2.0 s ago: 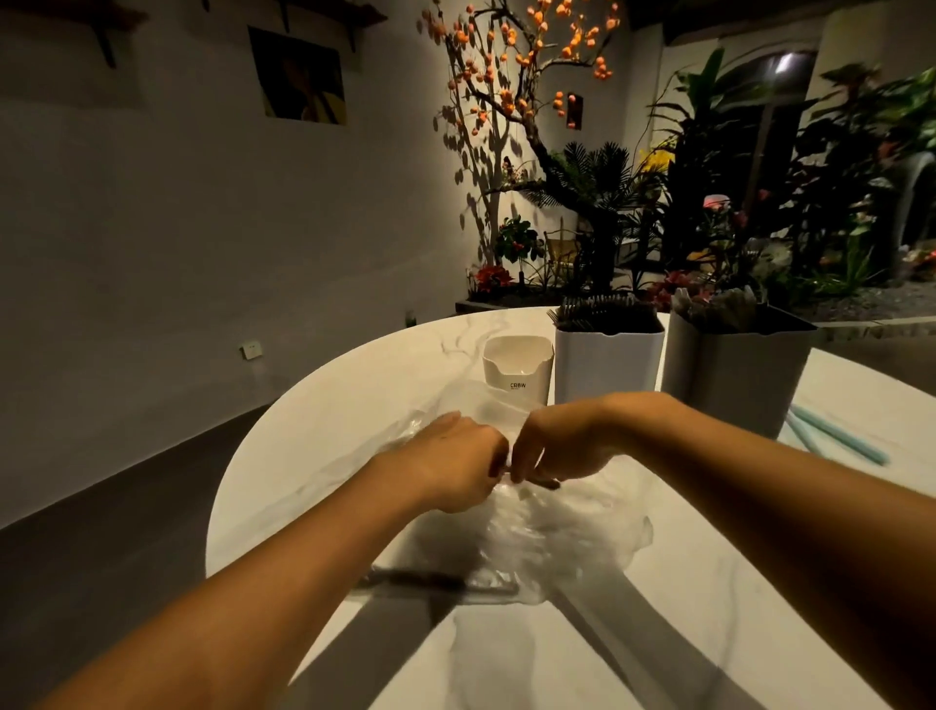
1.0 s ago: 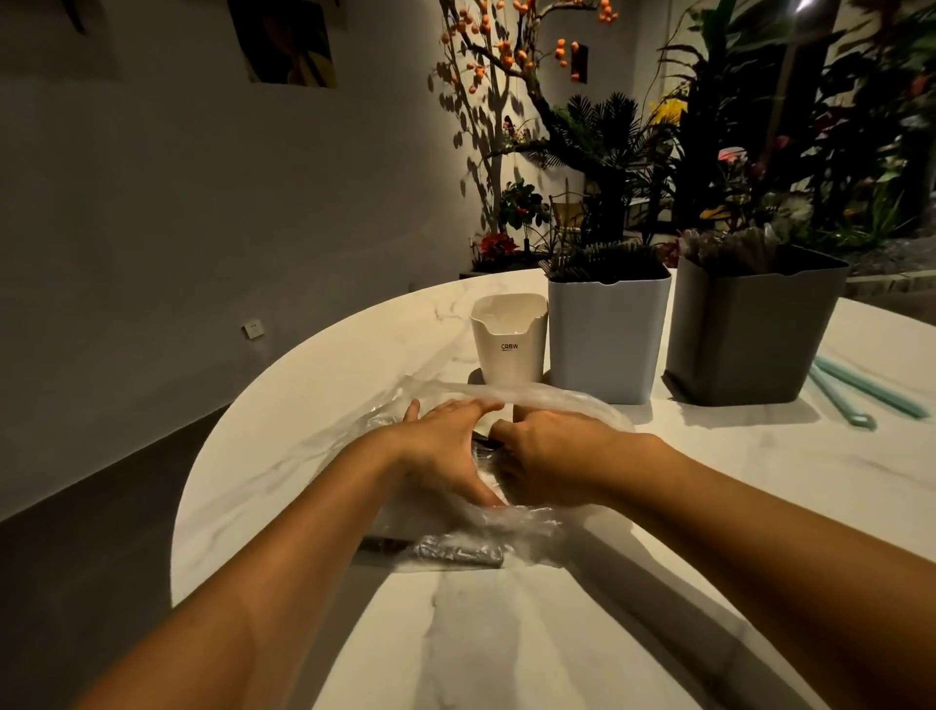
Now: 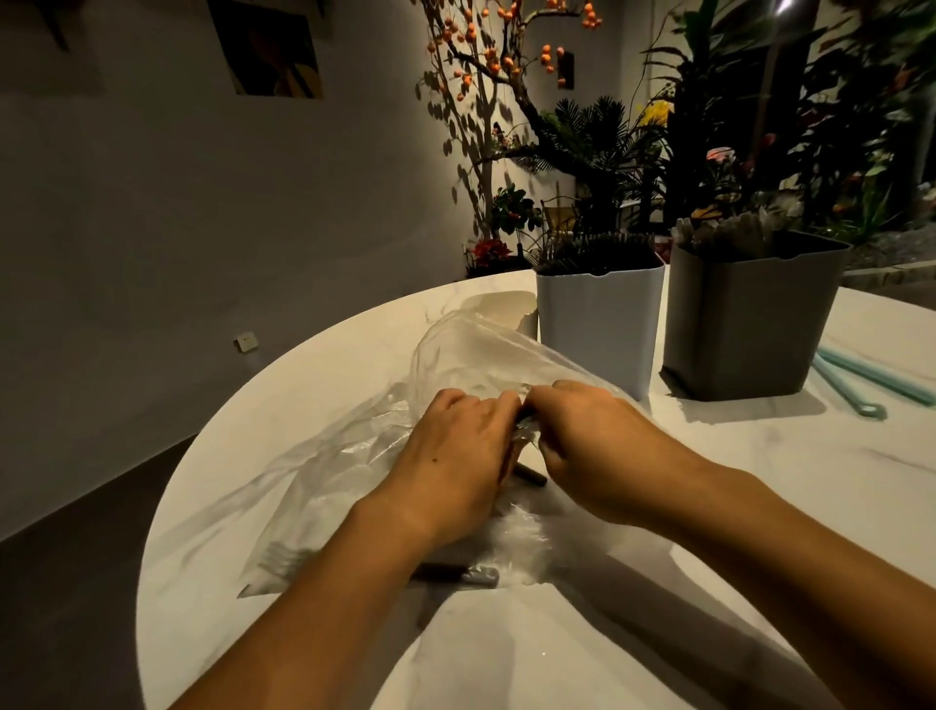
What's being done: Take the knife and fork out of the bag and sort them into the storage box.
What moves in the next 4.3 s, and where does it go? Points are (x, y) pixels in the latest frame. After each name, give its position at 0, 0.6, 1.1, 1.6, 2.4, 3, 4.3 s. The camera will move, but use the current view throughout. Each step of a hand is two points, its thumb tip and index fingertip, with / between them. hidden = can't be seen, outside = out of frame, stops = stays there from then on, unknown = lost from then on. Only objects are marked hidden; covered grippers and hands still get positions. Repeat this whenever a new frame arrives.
bunch of dark plastic forks: (524, 414) hidden hidden (613, 408) (492, 395) (526, 432) (524, 454)
bunch of clear plastic spoons: hidden (573, 418) (595, 428) (621, 440) (450, 357) (490, 377) (499, 379)
left hand: (524, 431)/(529, 399) (560, 404)/(558, 382) unknown
right hand: (519, 438)/(507, 407) (544, 412)/(528, 421) unknown

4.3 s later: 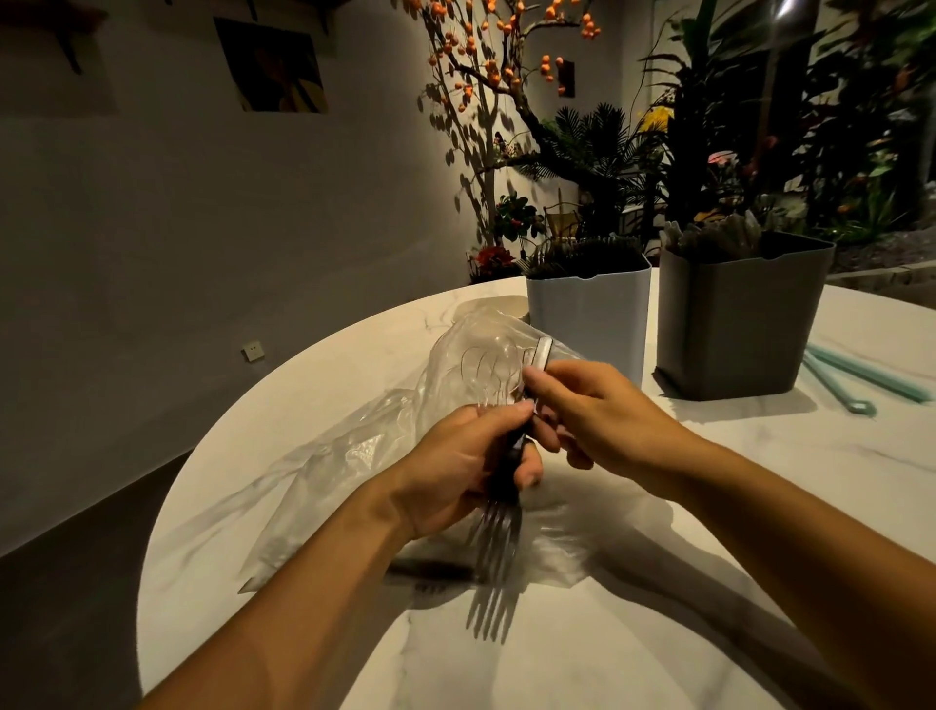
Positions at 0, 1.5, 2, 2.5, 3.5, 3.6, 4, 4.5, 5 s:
bunch of dark plastic forks: (512, 454) (516, 373) (572, 347) (571, 270) (596, 169) (592, 171) (579, 212) hidden hidden
bunch of clear plastic spoons: (487, 381) (470, 339) (509, 278) (518, 205) (550, 169) (548, 177) (538, 195) (508, 198) (491, 199)
left hand: (527, 397)/(555, 444) (515, 357)/(536, 370) (554, 300)/(547, 347) (568, 227)/(574, 258) (584, 202)/(594, 202) (580, 211)/(591, 211) (571, 230)/(572, 227) (530, 211)/(540, 221) (525, 232)/(525, 256)
right hand: (527, 364)/(518, 399) (507, 417)/(490, 410) (566, 283)/(535, 286) (572, 204)/(551, 206) (608, 144)/(615, 59) (601, 163)/(598, 55) (584, 197)/(576, 164) (578, 222)/(561, 215) (505, 171)/(492, 151)

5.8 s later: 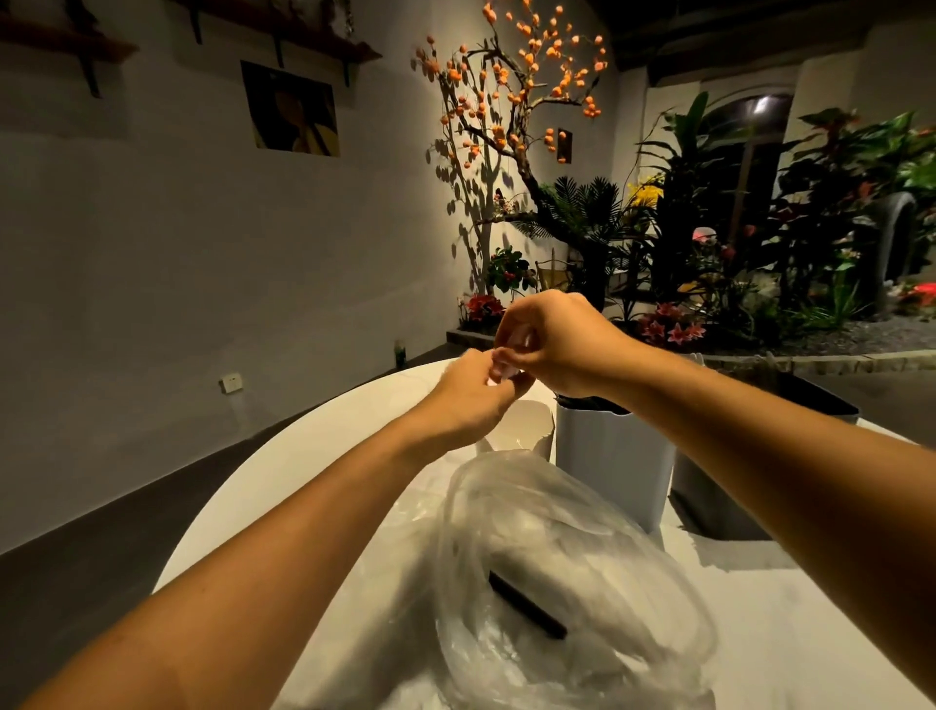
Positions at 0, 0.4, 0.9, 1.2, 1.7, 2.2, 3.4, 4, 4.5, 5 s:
clear plastic bag: (519, 593) (519, 593) (519, 593) (519, 593) (519, 593) (519, 593) (465, 609) (471, 580) (472, 606) (481, 632)
bunch of clear plastic spoons: (503, 367) (501, 370) (492, 420) (485, 417) hidden hidden hidden hidden hidden hidden
dark plastic knife: (525, 605) (525, 605) (525, 605) (525, 605) (525, 605) (525, 605) (501, 623) (526, 596) (535, 618) (545, 643)
left hand: (534, 375)/(535, 368) (506, 400)/(513, 394) (522, 435)/(504, 418) (509, 441)/(493, 391) (456, 428)/(476, 383) (462, 388)/(480, 394) outside/(440, 665) (523, 555)/(510, 558) (558, 597)/(524, 595) (514, 589)/(494, 617)
right hand: (491, 354)/(493, 348) (489, 370)/(489, 371) (486, 409)/(494, 401) (503, 427)/(494, 413) (497, 399)/(484, 395) (500, 427)/(519, 443) (515, 652)/(520, 631) (521, 635)/(510, 565) (525, 645)/(512, 624) (556, 685)/(519, 651)

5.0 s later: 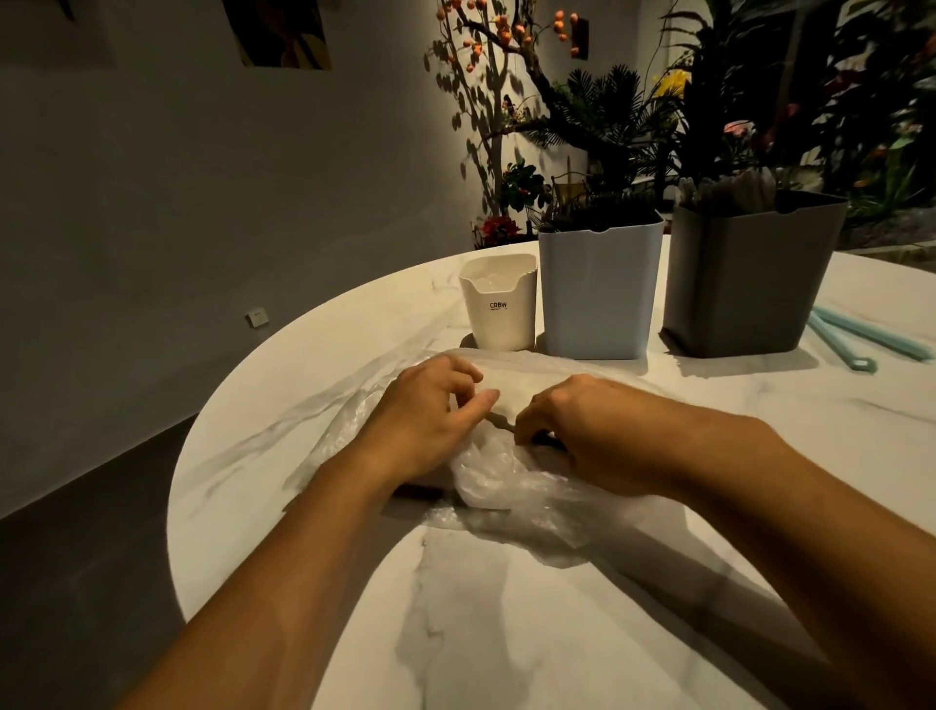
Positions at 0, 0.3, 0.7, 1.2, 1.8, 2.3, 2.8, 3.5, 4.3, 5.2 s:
clear plastic bag: (483, 461) (495, 467) (492, 459) (497, 463) (487, 454) (478, 461) (489, 458) (495, 463) (450, 440) (450, 440)
dark plastic knife: (526, 433) (543, 437) (536, 430) hidden hidden hidden hidden (513, 400) (555, 352) (498, 311)
bunch of clear plastic spoons: hidden hidden hidden hidden hidden hidden hidden hidden (570, 284) (533, 325)
left hand: (497, 391)/(481, 418) (495, 453)/(510, 396) (509, 412)/(505, 410) (480, 468)/(489, 443) (490, 465)/(503, 355) (507, 475)/(483, 377) (511, 487)/(530, 377) (493, 458)/(497, 381) (570, 368)/(561, 398) (468, 321)/(512, 358)
right hand: (532, 456)/(501, 438) (567, 447)/(527, 425) (511, 447)/(494, 417) (551, 428)/(542, 411) (466, 434)/(470, 403) (478, 485)/(470, 403) (485, 466)/(485, 400) (553, 426)/(529, 398) (555, 303)/(520, 290) (527, 336)/(506, 381)

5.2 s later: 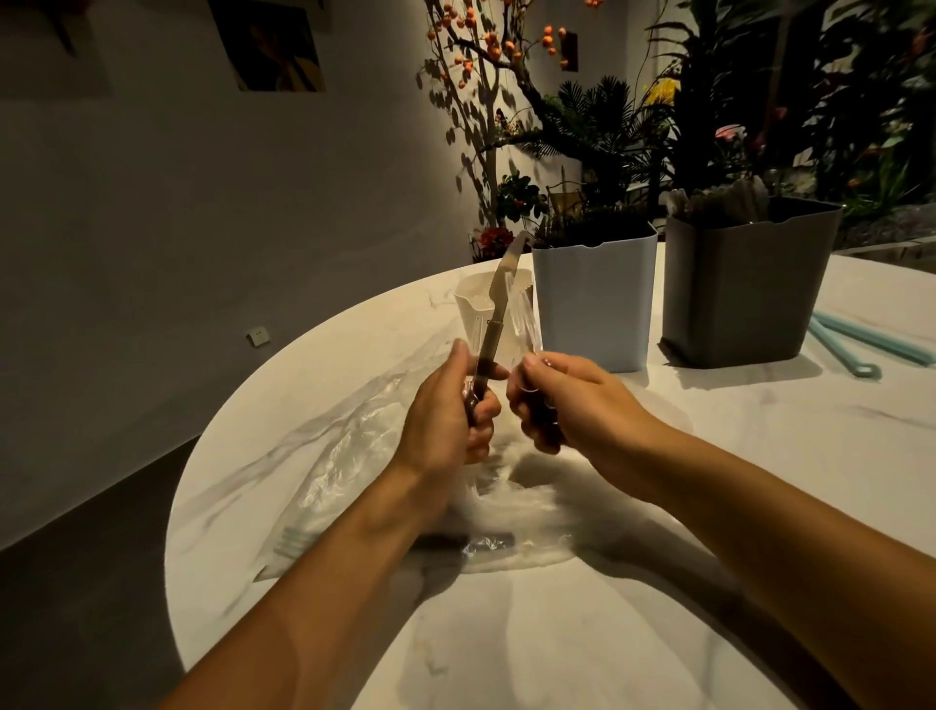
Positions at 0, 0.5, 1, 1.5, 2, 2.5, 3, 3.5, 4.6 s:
dark plastic knife: (493, 329) (525, 329) (519, 340) (574, 326) (596, 320) (723, 199) (843, 62) (820, 126) hidden
bunch of clear plastic spoons: (528, 344) (482, 364) (478, 362) (499, 370) (557, 323) (677, 212) (788, 75) (755, 108) (569, 252)
left hand: (463, 342)/(509, 377) (519, 362)/(542, 382) (499, 369)/(534, 395) (516, 375)/(558, 400) (589, 327)/(598, 338) (720, 237)/(708, 249) (818, 116)/(828, 109) (777, 131)/(772, 136) (555, 244)/(552, 226)
right hand: (522, 355)/(503, 401) (488, 402)/(496, 416) (488, 402)/(510, 447) (548, 317)/(531, 334) (574, 271)/(565, 315) (723, 153)/(743, 11) (853, 20)/outside (837, 99)/outside (568, 225)/(577, 276)

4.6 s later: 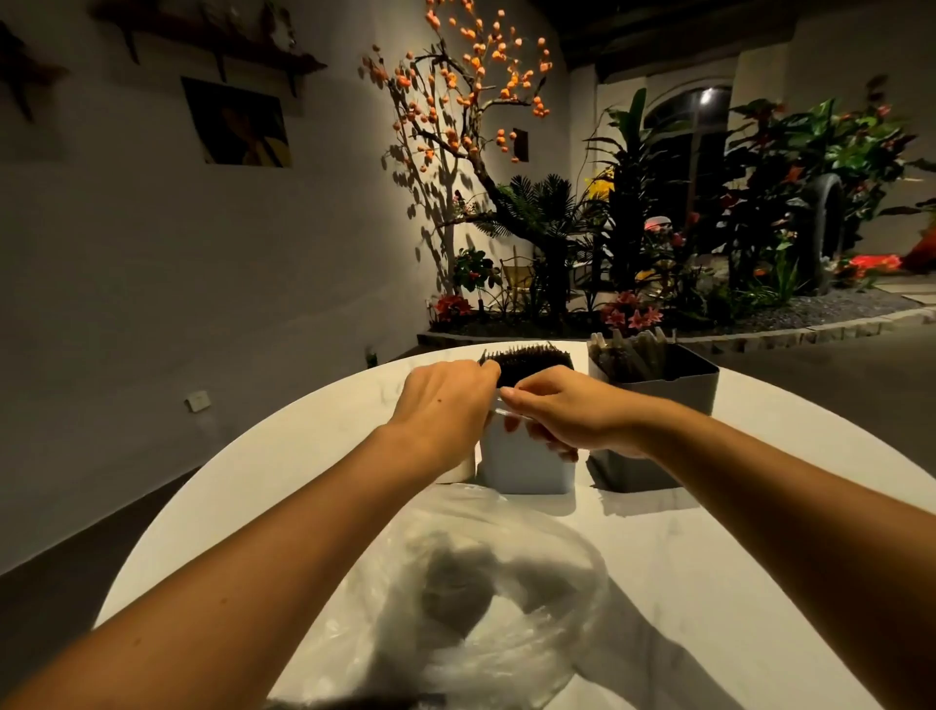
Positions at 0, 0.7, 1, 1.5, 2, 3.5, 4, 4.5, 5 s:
clear plastic bag: (446, 608) (446, 608) (446, 608) (446, 608) (446, 608) (446, 608) (446, 608) (446, 608) (437, 575)
bunch of clear plastic spoons: (500, 405) (459, 359) (431, 355) (428, 363) (427, 372) (411, 422) (404, 417) hidden hidden
left hand: (489, 392)/(487, 377) (428, 377)/(437, 370) (452, 357)/(487, 368) (439, 370)/(451, 364) (430, 381)/(429, 415) (412, 430)/(414, 419) (397, 435)/(405, 416) (411, 437)/(424, 432) (441, 607)/(429, 613)
right hand: (498, 389)/(506, 430) (478, 360)/(468, 396) (455, 371)/(435, 381) (404, 361)/(431, 338) (425, 356)/(428, 320) (417, 408)/(410, 405) (420, 415)/(409, 406) (439, 459)/(443, 465) (458, 618)/(442, 614)

